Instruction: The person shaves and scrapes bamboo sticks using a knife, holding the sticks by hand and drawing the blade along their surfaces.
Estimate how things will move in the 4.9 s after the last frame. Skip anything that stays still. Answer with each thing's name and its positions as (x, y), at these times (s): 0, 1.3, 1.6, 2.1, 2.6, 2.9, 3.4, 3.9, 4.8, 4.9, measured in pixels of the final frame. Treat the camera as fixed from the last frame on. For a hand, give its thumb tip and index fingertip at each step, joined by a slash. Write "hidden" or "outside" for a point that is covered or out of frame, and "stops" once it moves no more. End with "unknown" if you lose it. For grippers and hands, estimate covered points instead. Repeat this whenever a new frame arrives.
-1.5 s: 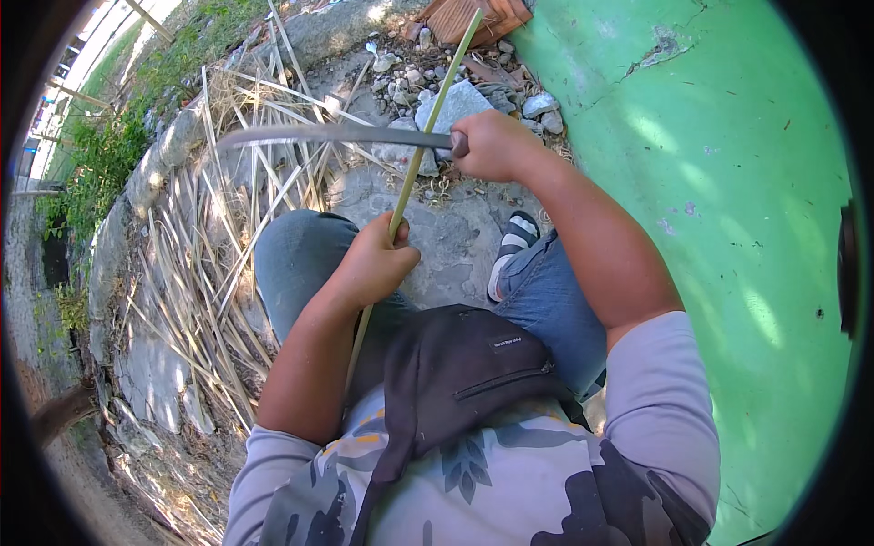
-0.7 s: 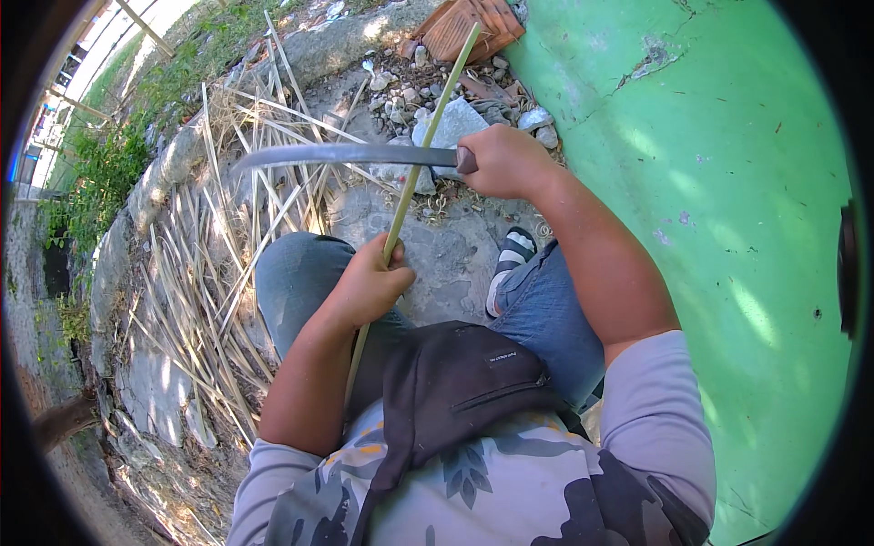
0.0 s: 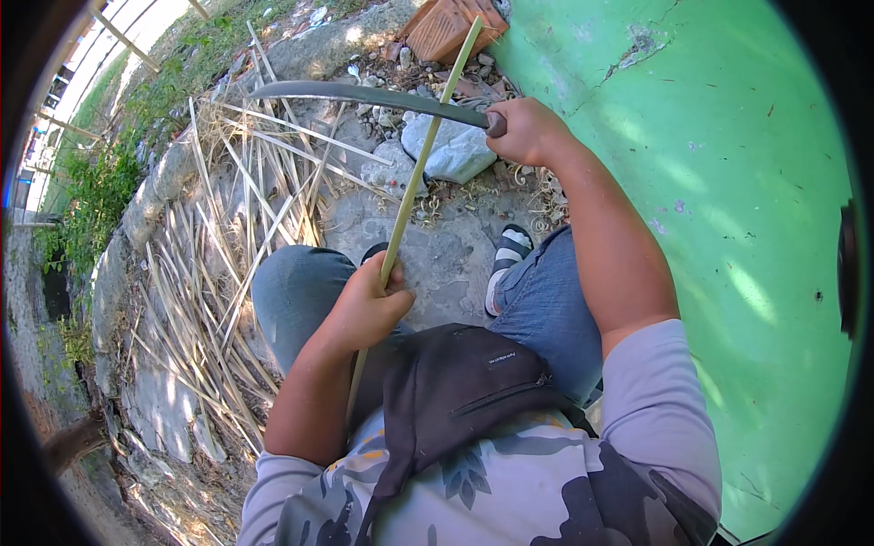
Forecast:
long machete knife: (385, 97) (326, 118) (349, 82) (355, 103) (350, 148) (393, 56) (413, 42) (453, 20) outside outside
long yellow-green bamboo strip: (404, 212) (343, 245) (357, 253) (369, 251) (373, 254) (379, 251) (373, 246) (365, 245) (349, 258) (335, 259)
left hand: (410, 295)/(397, 282) (346, 364)/(329, 355) (371, 386)/(352, 379) (381, 389)/(367, 381) (381, 393)/(368, 383) (384, 395)/(371, 383) (376, 396)/(368, 382) (377, 396)/(365, 382) (350, 410)/(329, 399) (341, 412)/(319, 402)
right hand: (494, 138)/(495, 135) (458, 145)/(462, 136) (473, 122)/(473, 123) (490, 128)/(491, 123) (480, 139)/(488, 132) (505, 116)/(506, 110) (505, 110)/(504, 105) (503, 100)/(507, 99) (515, 66)/(512, 71) (515, 74)/(519, 77)

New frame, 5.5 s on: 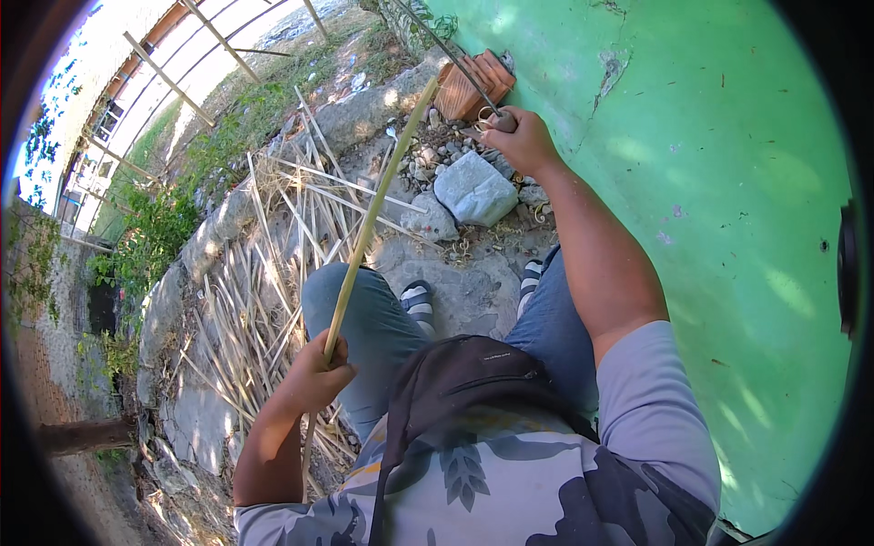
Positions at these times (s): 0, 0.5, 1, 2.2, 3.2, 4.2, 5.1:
long machete knife: (453, 60) (430, 64) (335, 134) (327, 175) (357, 162) (370, 168) (379, 250)
long yellow-green bamboo strip: (354, 266) (366, 236) (395, 231) (404, 244) (412, 264) (388, 249) (413, 281)
left hand: (358, 371)/(341, 361) (385, 290)/(370, 278) (415, 259)/(407, 247) (416, 274)/(396, 237) (358, 465)/(330, 450) (351, 428)/(359, 440) (354, 433)/(362, 451)
right hand: (486, 134)/(492, 126) (465, 149)/(470, 143) (412, 204)/(431, 194) (408, 232)/(414, 223) (427, 225)/(436, 216) (464, 187)/(458, 163) (457, 236)/(465, 223)

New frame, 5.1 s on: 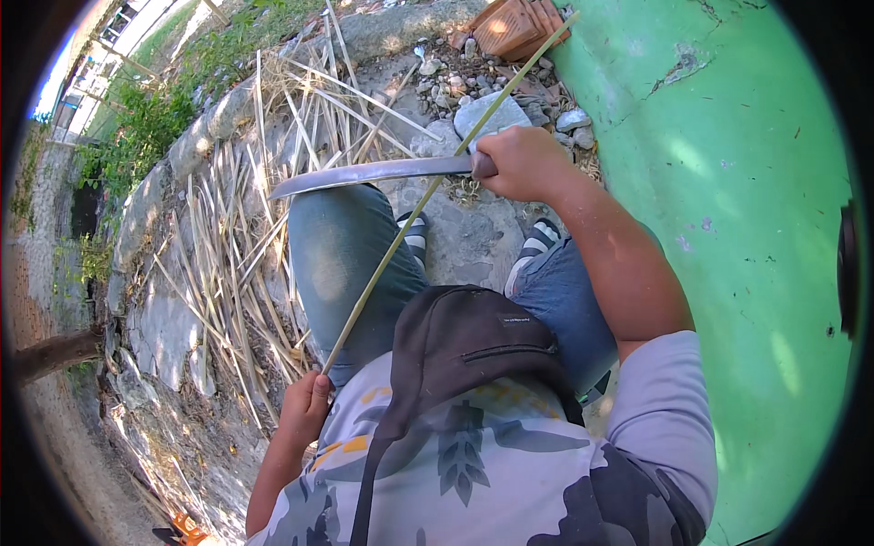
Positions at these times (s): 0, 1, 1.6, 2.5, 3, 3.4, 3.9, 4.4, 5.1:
long machete knife: (388, 169) (383, 164) (375, 156) (393, 133) (384, 139) (390, 112) (390, 124) (391, 153) (411, 97)
long yellow-green bamboo strip: (417, 212) (415, 214) (415, 210) (416, 208) (419, 201) (422, 192) (420, 184) (420, 191) (412, 184)
right hand: (482, 173)/(493, 161) (484, 170)/(489, 168) (482, 173)/(485, 167) (493, 151)/(500, 152) (498, 154)/(498, 151) (501, 137)/(502, 134) (501, 151)/(505, 144) (506, 156)/(506, 148) (506, 148)/(499, 141)

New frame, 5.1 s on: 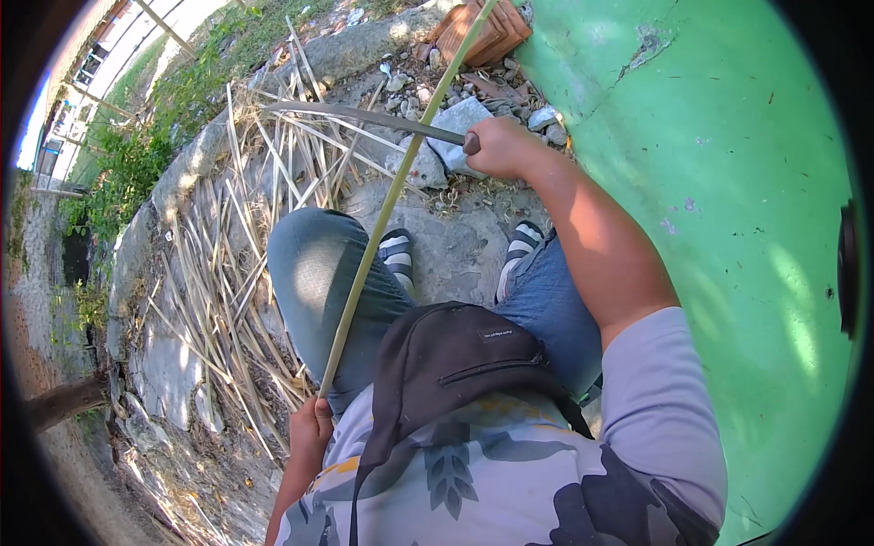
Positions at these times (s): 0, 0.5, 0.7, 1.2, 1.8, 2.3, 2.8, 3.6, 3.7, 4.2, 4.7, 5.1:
long machete knife: (377, 119) (385, 123) (382, 122) (427, 78) (374, 140) (374, 146) (362, 165) (359, 130) (359, 163) (362, 169) (357, 166) (358, 180)
long yellow-green bamboo strip: (389, 205) (400, 208) (396, 208) (412, 208) (401, 219) (404, 209) (403, 200) (388, 211) (397, 214) stops
right hand: (477, 158)/(469, 152) (491, 154)/(485, 147) (488, 158)/(492, 153) (506, 133)/(498, 128) (495, 156)/(501, 149) (494, 160)/(489, 151) (481, 162)/(480, 156) (468, 161)/(466, 157) (478, 163)/(476, 158) (479, 170)/(476, 164) (475, 178)/(474, 175) (476, 176)/(470, 171)

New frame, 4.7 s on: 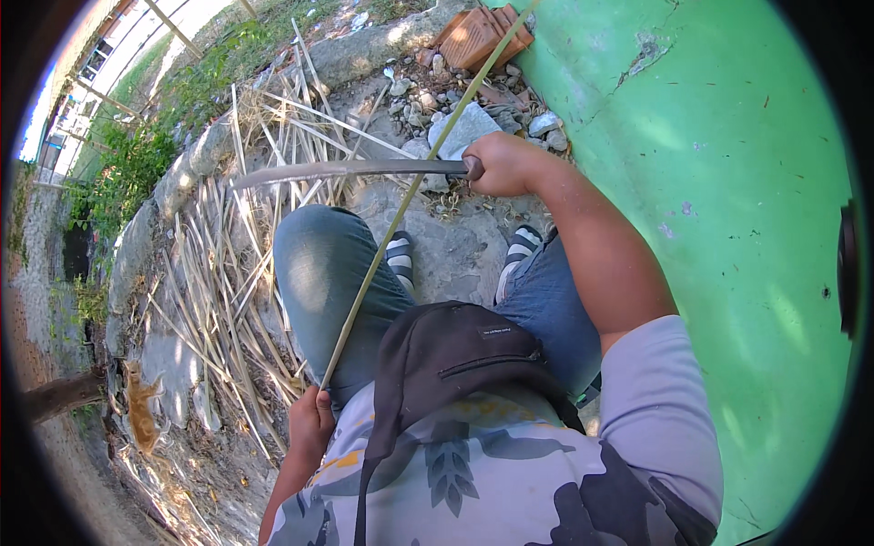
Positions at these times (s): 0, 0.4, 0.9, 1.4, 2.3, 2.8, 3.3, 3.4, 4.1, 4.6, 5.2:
long machete knife: (363, 167) (364, 180) (362, 162) (377, 151) (374, 169) (359, 173) (371, 152) (368, 155) (392, 110) (426, 77) (424, 10)
long yellow-green bamboo strip: (403, 209) (403, 212) (392, 216) (392, 214) (405, 208) (394, 213) (399, 211) (394, 211) (408, 204) (415, 194) (402, 167)
right hand: (477, 181)/(475, 178) (477, 179)/(472, 175) (467, 180)/(469, 178) (486, 173)/(484, 172) (484, 173)/(480, 169) (476, 181)/(475, 174) (486, 176)/(480, 171) (486, 178)/(475, 172) (493, 150)/(481, 144) (510, 135)/(504, 127) (462, 129)/(463, 125)

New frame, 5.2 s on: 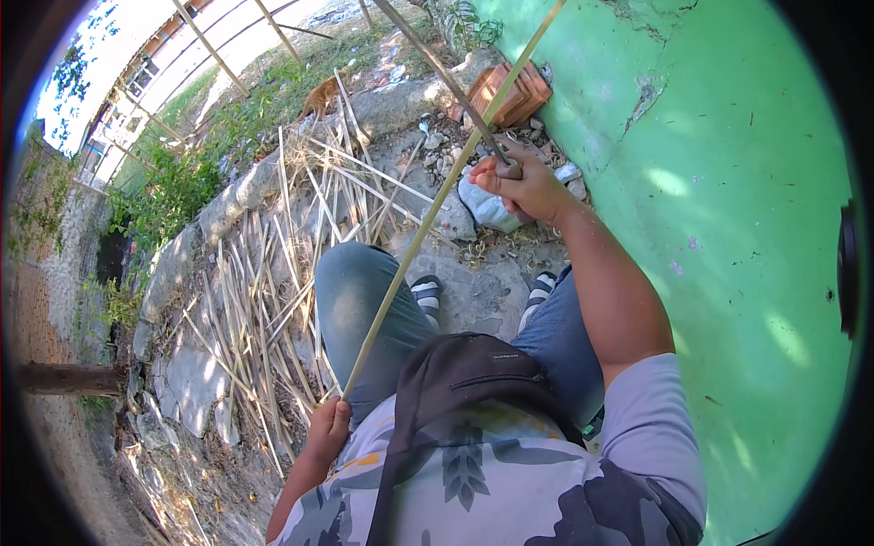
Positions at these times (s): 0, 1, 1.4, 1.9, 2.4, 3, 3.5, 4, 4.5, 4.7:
long machete knife: (445, 76) (455, 75) (423, 77) (369, 185) (365, 208) (352, 264) (358, 237) (375, 197) (350, 266) (353, 249)
long yellow-green bamboo strip: (432, 214) (435, 212) (434, 216) (392, 211) (407, 231) (418, 235) (406, 251) (409, 247) (406, 244) (404, 255)
left hand: (345, 402)/(346, 417) (353, 424)/(357, 414) (373, 406)/(370, 406) (373, 337)/(368, 344) (399, 345)/(381, 329) (405, 344)/(389, 323) (400, 341)/(385, 321) stops
right hand: (479, 180)/(481, 177) (452, 208)/(451, 209) (451, 218)/(449, 215) (463, 215)/(473, 203) (463, 228)/(462, 216) (455, 242)/(452, 229) (459, 240)/(457, 228) (469, 223)/(467, 217) (456, 244)/(448, 232) (457, 247)/(450, 236)

